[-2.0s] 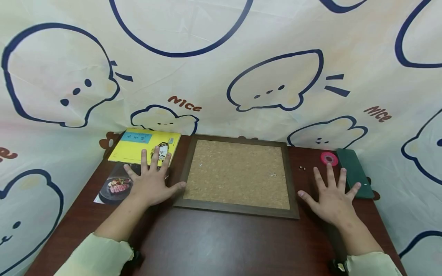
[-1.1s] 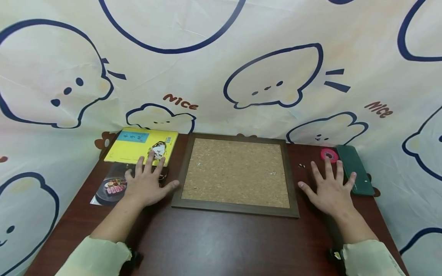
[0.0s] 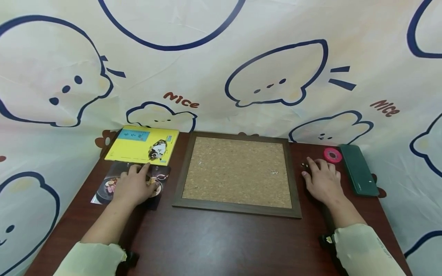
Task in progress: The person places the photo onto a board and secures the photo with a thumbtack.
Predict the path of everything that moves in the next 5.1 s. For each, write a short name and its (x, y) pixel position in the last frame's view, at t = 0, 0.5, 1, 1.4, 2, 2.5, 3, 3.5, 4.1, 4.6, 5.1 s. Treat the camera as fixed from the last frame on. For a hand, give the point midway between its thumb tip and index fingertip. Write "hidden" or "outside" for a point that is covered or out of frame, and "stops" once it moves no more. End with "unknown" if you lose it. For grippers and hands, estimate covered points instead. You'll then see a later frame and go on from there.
ramen bowl photo: (151, 187) (151, 187) (151, 187) (151, 186) (152, 185) (157, 181) (168, 176) (179, 173) (192, 172) (204, 170) (211, 170)
small thumbtack: (307, 166) (307, 166) (306, 166) (306, 166) (306, 166) (301, 166) (295, 165) (288, 165) (278, 163) (269, 163) (260, 162)
left hand: (147, 174) (147, 174) (145, 176) (143, 175) (141, 171) (146, 167) (158, 162) (169, 160) (183, 159) (195, 158) (202, 159)
right hand: (301, 165) (302, 164) (301, 165) (302, 167) (304, 167) (299, 166) (292, 165) (285, 164) (275, 163) (266, 163) (256, 162)

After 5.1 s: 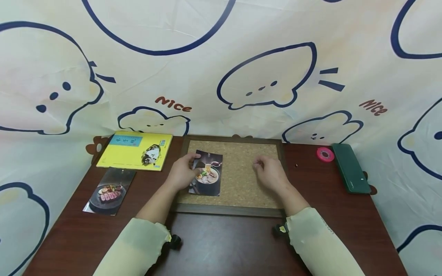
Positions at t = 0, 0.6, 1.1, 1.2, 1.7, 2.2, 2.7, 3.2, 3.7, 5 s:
small thumbtack: (254, 163) (244, 162) (233, 160) (230, 159) (220, 158) (213, 155) (210, 156) stops
right hand: (250, 164) (239, 162) (228, 160) (226, 160) (216, 160) (209, 156) (206, 156) (205, 154) (206, 155) (207, 158)

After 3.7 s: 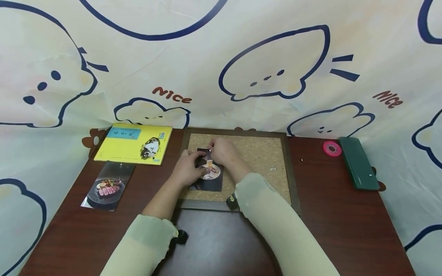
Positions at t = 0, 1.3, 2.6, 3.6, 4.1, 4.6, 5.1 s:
left hand: (202, 162) (201, 161) (202, 162) (190, 166) (175, 169) (157, 169) (142, 169)
right hand: (207, 150) (208, 153) (209, 155) (229, 162) (246, 166) (268, 168) (281, 168)

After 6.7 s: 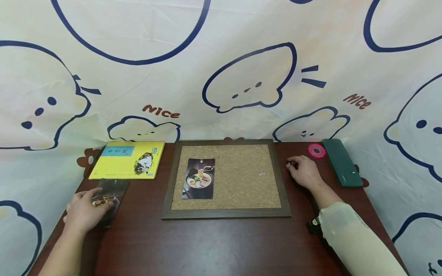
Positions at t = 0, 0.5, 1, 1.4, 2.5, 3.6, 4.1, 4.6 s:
steak plate photo: (104, 202) (103, 203) (102, 205) (102, 202) (173, 176) (221, 175) (231, 177) (234, 177)
small thumbtack: (289, 163) (287, 163) (288, 163) (287, 163) (274, 163) (256, 160) (246, 159) (240, 158)
left hand: (101, 195) (99, 197) (97, 198) (92, 193) (159, 170) (207, 168) (218, 169) (221, 170)
right hand: (284, 162) (284, 164) (286, 164) (284, 164) (270, 164) (252, 161) (242, 159) (234, 159)

